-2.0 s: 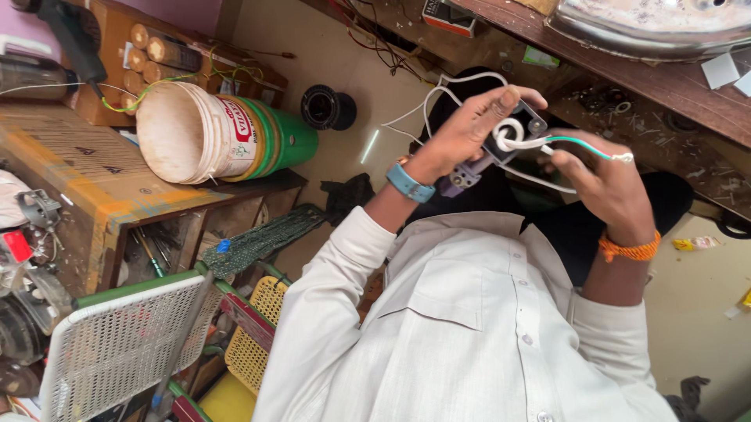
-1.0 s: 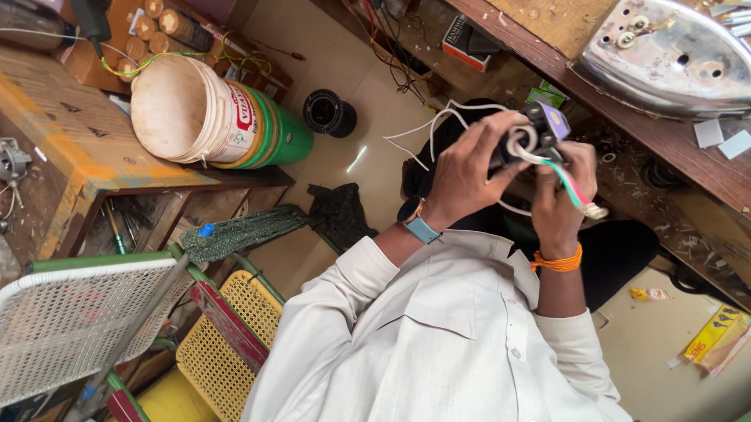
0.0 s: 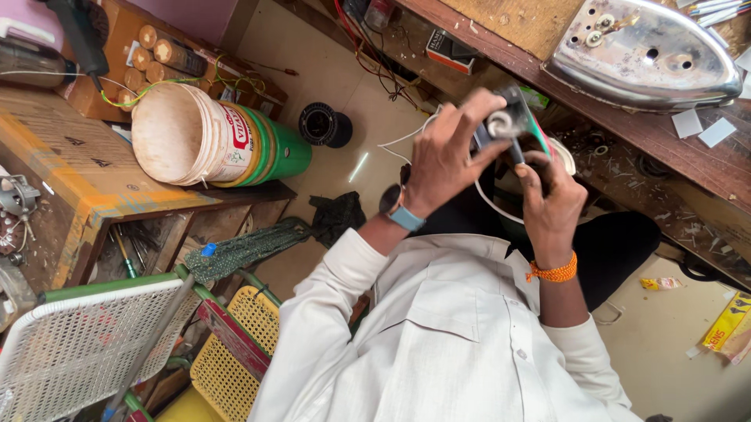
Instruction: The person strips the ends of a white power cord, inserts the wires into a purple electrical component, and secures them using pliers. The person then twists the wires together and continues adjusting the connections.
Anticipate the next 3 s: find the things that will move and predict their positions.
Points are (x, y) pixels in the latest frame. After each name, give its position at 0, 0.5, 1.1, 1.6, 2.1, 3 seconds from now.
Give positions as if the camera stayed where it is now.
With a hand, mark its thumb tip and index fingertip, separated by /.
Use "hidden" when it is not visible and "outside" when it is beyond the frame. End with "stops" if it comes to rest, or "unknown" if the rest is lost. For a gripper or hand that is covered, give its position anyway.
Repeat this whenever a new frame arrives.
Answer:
purple plastic iron handle housing: (499, 124) (514, 114) (519, 127) (505, 128) (465, 172) (461, 190)
white power cord: (499, 211) (516, 225) (516, 230) (513, 220) (503, 218) (491, 238)
left hand: (509, 144)/(492, 94) (521, 143)/(507, 79) (527, 150)/(524, 75) (504, 153)/(492, 131) (476, 182)/(463, 151) (469, 150)/(475, 142)
right hand: (521, 163)/(528, 155) (525, 191)/(525, 181) (533, 203)/(530, 212) (545, 172)/(547, 164) (475, 149)/(481, 151) (474, 161)/(479, 150)

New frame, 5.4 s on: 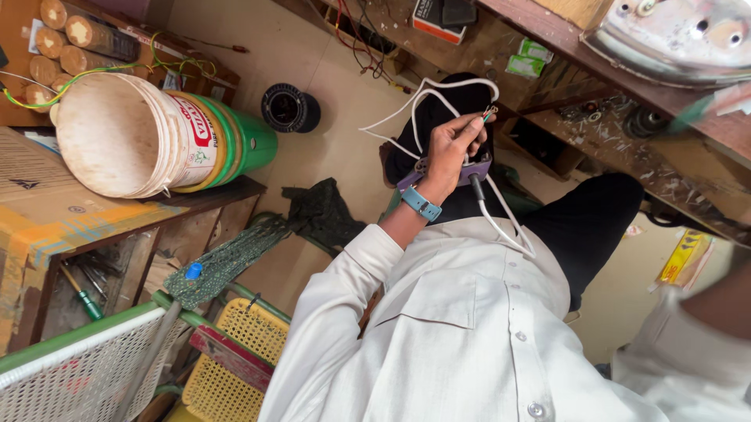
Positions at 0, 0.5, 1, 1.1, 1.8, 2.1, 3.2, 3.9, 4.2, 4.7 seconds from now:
purple plastic iron handle housing: (465, 171) (427, 171) (418, 167) (417, 168) (429, 166) (457, 168) stops
white power cord: (499, 225) (489, 231) (484, 235) (484, 237) (476, 227) (480, 223) (484, 216) stops
metal pliers with taped handles: (710, 105) (529, 161) (518, 167) (521, 170) (547, 189) (555, 179) (560, 187) (556, 183) (574, 183) (570, 184)
left hand: (480, 122)/(493, 120) (496, 128)/(501, 132) (506, 149)/(507, 143) (503, 157)/(506, 149) (491, 135)/(490, 131) (483, 125)/(481, 118) (484, 123)/(485, 100) (482, 116)/(489, 111) (488, 116)/(491, 108) (484, 116)/(474, 114)
right hand: (706, 182)/(747, 114) (519, 196)/(512, 183) (502, 196)/(504, 186) (507, 199)/(506, 187) (535, 215)/(531, 188) (538, 205)/(537, 179) (540, 197)/(541, 182) (540, 196)/(539, 181) (550, 205)/(555, 170) (555, 196)/(549, 173)

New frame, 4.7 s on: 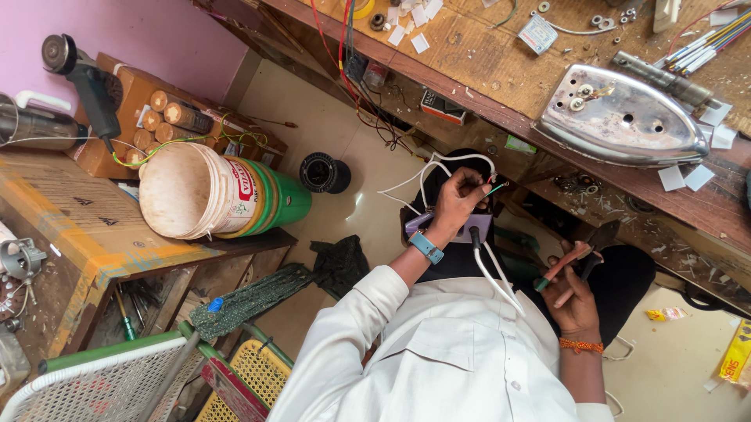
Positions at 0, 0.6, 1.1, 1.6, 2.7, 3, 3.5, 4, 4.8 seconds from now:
purple plastic iron handle housing: (467, 229) (468, 227) (468, 228) (463, 230) (463, 230) (465, 228) (437, 224) (426, 231) (368, 124)
white power cord: (493, 281) (493, 280) (493, 282) (489, 283) (492, 280) (495, 279) (498, 280) (499, 278) (448, 212)
metal pliers with taped handles: (583, 254) (569, 250) (570, 249) (565, 253) (560, 242) (551, 229) (514, 224) (524, 224) (507, 110)
left hand: (489, 185)/(481, 183) (497, 187)/(491, 182) (503, 192)/(499, 188) (499, 195)/(505, 190) (503, 190)/(505, 187) (491, 179)/(494, 179) (502, 184)/(501, 184) (506, 195)/(502, 190) (495, 69)/(489, 58)
right hand: (567, 265)/(562, 242) (563, 258)/(554, 243) (562, 254)/(553, 244) (559, 258)/(548, 244) (544, 263)/(541, 242) (538, 262)/(535, 229) (512, 260)/(506, 239) (522, 262)/(522, 240) (502, 162)/(491, 150)

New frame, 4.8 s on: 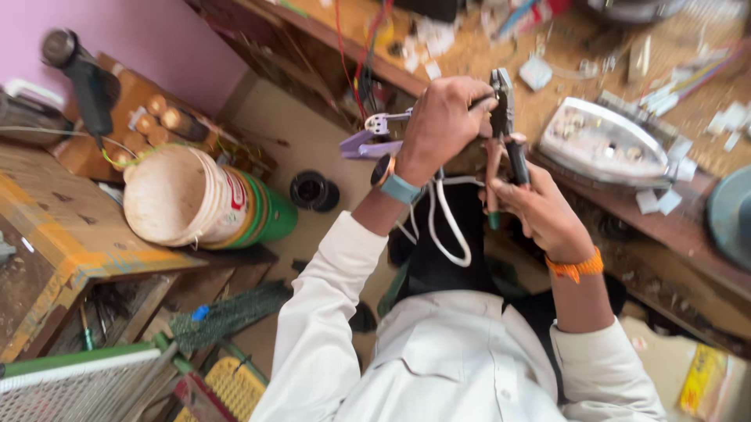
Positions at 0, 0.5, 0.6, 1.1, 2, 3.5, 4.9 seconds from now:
purple plastic iron handle housing: (375, 141) (387, 94) (386, 96) (384, 171) (396, 156) (376, 96) (380, 81)
white power cord: (446, 229) (460, 152) (459, 146) (416, 240) (448, 211) (409, 196) (407, 200)
metal pliers with taped handles: (503, 138) (498, 82) (498, 76) (535, 86) (506, 58) (470, 95) (490, 85)
left hand: (495, 101)/(490, 92) (500, 43)/(492, 35) (500, 40)/(493, 34) (466, 163)/(462, 160) (471, 109)/(467, 106) (456, 64)/(461, 56) (478, 45)/(478, 46)
right hand: (497, 184)/(487, 173) (483, 121)/(479, 113) (480, 112)/(478, 115) (496, 124)/(504, 118) (478, 88)/(481, 75) (458, 137)/(455, 110) (473, 120)/(468, 122)

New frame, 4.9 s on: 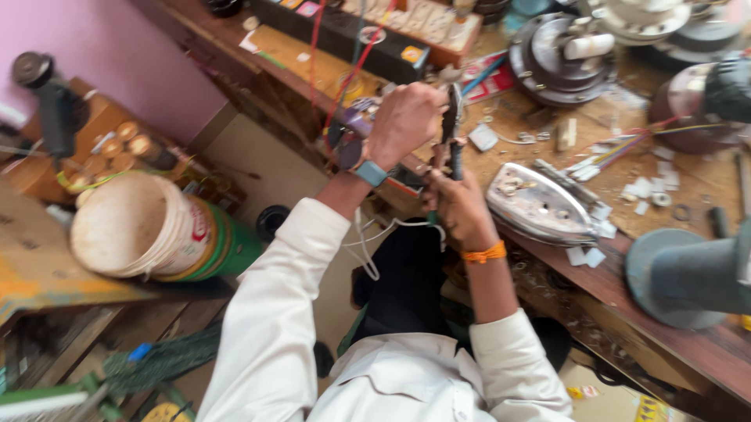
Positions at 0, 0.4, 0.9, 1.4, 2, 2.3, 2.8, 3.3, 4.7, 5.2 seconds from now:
purple plastic iron handle housing: (350, 129) (394, 181) (397, 234) (375, 286) (358, 278) (360, 287) (370, 283) (372, 283) (374, 276) (373, 274)
white power cord: (370, 240) (391, 237) (390, 279) (375, 313) (381, 234) (374, 241) (376, 238) (377, 238) (385, 237) (383, 236)
metal pliers with taped handles: (449, 141) (473, 139) (435, 168) (427, 233) (463, 280) (463, 303) (457, 293) (449, 288) (430, 276) (433, 273)
left hand: (438, 107)/(438, 107) (406, 151)/(402, 146) (396, 201)/(398, 194) (379, 237)/(380, 237) (414, 276)/(419, 276) (427, 269)/(431, 266) (437, 268)/(437, 264) (437, 270)/(432, 271) (431, 261)/(427, 247) (434, 251)/(436, 241)
right hand: (434, 170)/(430, 172) (444, 158)/(441, 149) (402, 198)/(410, 184) (404, 257)/(412, 237) (450, 302)/(448, 293) (455, 330)/(451, 309) (455, 330)/(455, 308) (449, 322)/(453, 296) (410, 305)/(421, 297) (411, 299)/(423, 288)

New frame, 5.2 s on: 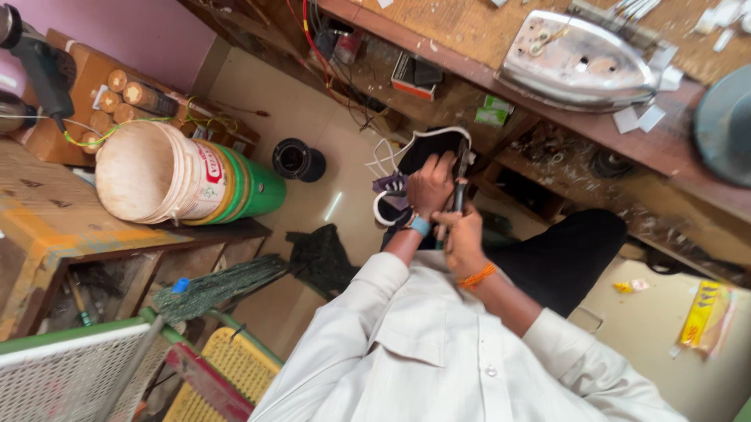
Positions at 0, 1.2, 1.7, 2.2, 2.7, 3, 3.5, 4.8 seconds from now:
purple plastic iron handle housing: (393, 192) (383, 202) (397, 200) (395, 201) (393, 198) (399, 204) (401, 207) (393, 199)
metal pliers with taped handles: (459, 183) (497, 221) (502, 198) (482, 196) (489, 155) (496, 158) (495, 180) (478, 196)
left hand: (456, 158)/(457, 147) (465, 182)/(438, 185) (444, 163)/(435, 153) (439, 161)/(417, 125) (453, 174)/(434, 121) (458, 169)/(462, 178) (448, 166)/(456, 169) (459, 175)/(460, 173)
right hand: (438, 212)/(449, 201) (488, 217)/(483, 217) (489, 204)/(484, 204) (475, 217)/(471, 204) (464, 158)/(471, 153) (470, 160)/(483, 157) (473, 187)/(482, 181) (482, 221)/(478, 205)

